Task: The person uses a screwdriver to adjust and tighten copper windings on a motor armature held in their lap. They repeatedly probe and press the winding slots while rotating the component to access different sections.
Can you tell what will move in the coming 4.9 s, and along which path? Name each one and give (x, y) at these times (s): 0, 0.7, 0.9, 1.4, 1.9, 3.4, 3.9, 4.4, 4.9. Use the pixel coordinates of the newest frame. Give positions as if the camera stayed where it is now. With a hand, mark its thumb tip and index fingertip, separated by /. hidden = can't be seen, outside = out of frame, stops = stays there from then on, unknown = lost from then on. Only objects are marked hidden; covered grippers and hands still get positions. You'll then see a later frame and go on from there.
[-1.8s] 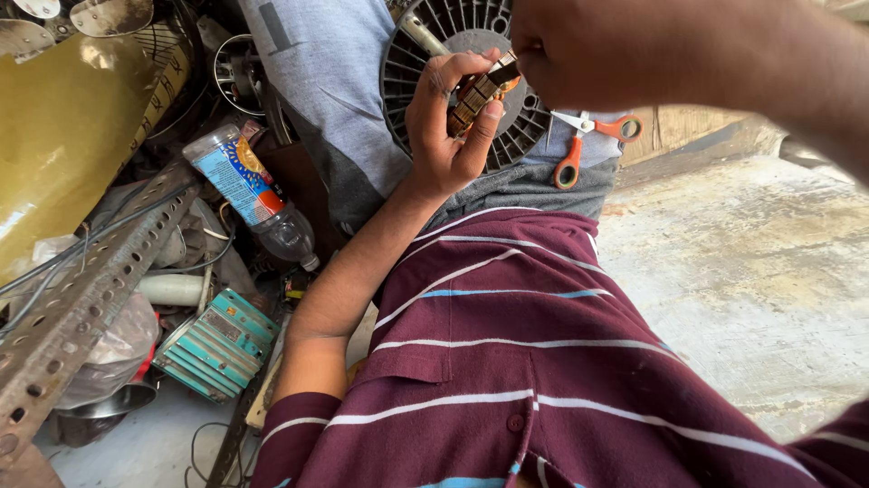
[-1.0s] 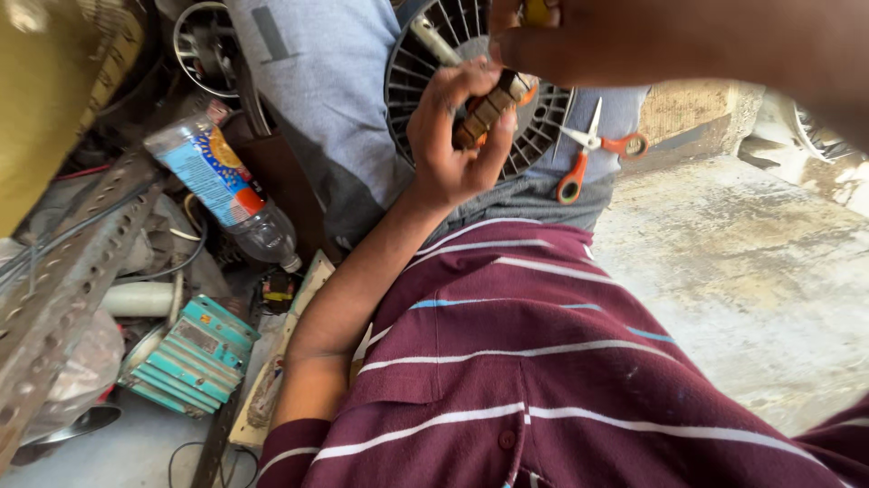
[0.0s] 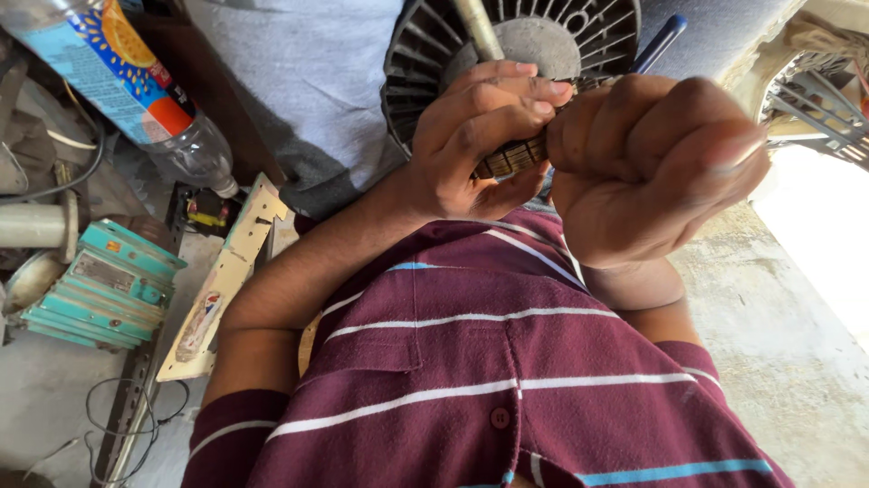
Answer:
copper-wound motor armature: (517, 152) (531, 134) (533, 132) (536, 119) (515, 112) (494, 124) (480, 161) (508, 131) (528, 133)
thin yellow and black blade tool: hidden (650, 162) (658, 155) (580, 167) (541, 145) (517, 157) (555, 118) (582, 96) (550, 57)
left hand: (553, 161)/(534, 113) (549, 152)/(518, 110) (549, 151)/(501, 101) (539, 128)/(528, 51) (546, 125)/(515, 82) (542, 125)/(497, 85) (521, 167)/(513, 109) (586, 134)/(568, 81) (565, 91)/(551, 40)
right hand: (742, 159)/(643, 180) outside/(794, 200) outside/(828, 201) (812, 246)/(714, 224) (753, 221)/(663, 173) (561, 164)/(536, 125) (560, 139)/(564, 98) (573, 145)/(597, 141) (539, 192)/(572, 163)

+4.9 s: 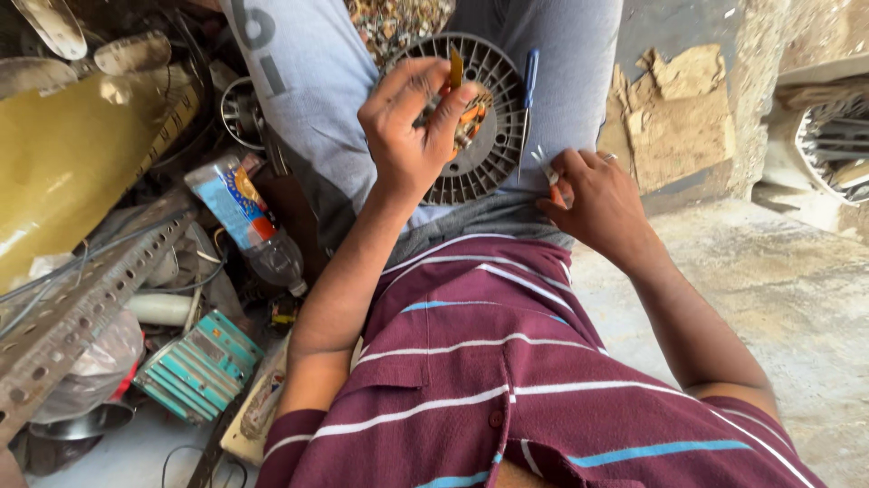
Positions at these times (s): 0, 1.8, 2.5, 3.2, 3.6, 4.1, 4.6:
thin yellow and black blade tool: (455, 70) (471, 100) (461, 71) (461, 83) (458, 72) (462, 71) (453, 67)
orange-handled scissors: (554, 180) (524, 160) stops
silver open-end wrench: hidden hidden (507, 39) (503, 53) (543, 6) (502, 33) (593, 32)
left hand: (471, 84)/(454, 63) (482, 105)/(468, 89) (473, 85)/(461, 68) (473, 89)/(464, 79) (469, 88)/(455, 78) (476, 87)/(465, 72) (472, 82)/(453, 69)
right hand: (540, 203)/(554, 170) outside (548, 70)/(588, 71) (547, 55)/(562, 63) (530, 81)/(565, 89) (522, 89)/(567, 99) (580, 73)/(594, 108)

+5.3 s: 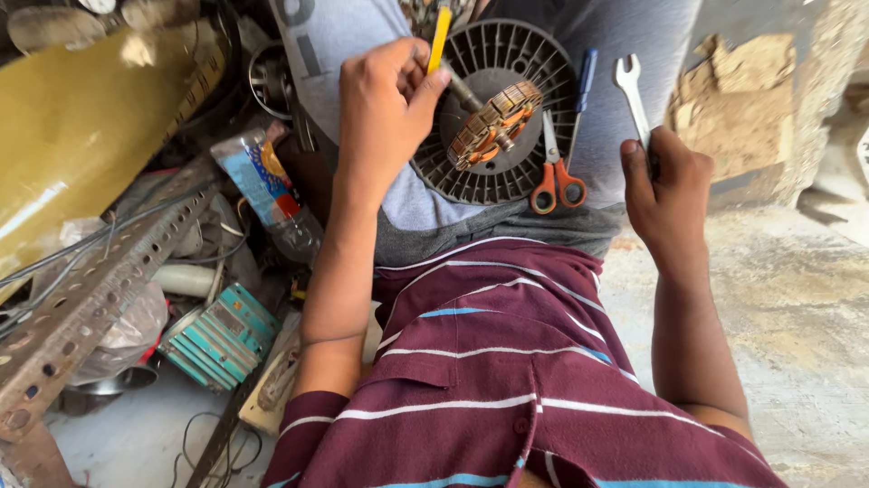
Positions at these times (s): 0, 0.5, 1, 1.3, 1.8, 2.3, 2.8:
copper-wound motor armature: (494, 123) (504, 101) (489, 108) (504, 98) (481, 111) (487, 88) (487, 88)
thin yellow and black blade tool: (439, 42) (472, 81) (434, 123) (457, 99) (430, 123) (438, 125) (478, 87)
silver open-end wrench: (638, 115) (575, 68) (592, 77) (589, 72) (604, 77) (671, 85) (615, 96)
left hand: (446, 72)/(435, 68) (483, 73)/(484, 67) (439, 113)/(439, 107) (472, 98)/(468, 109) (436, 122)/(433, 121) (443, 121)/(426, 117) (493, 92)/(479, 73)
right hand: (630, 139)/(654, 173) (549, 127)/(540, 72) (557, 138)/(547, 80) (539, 143)/(535, 85) (562, 131)/(557, 110) (649, 114)/(651, 153) (597, 121)/(623, 163)

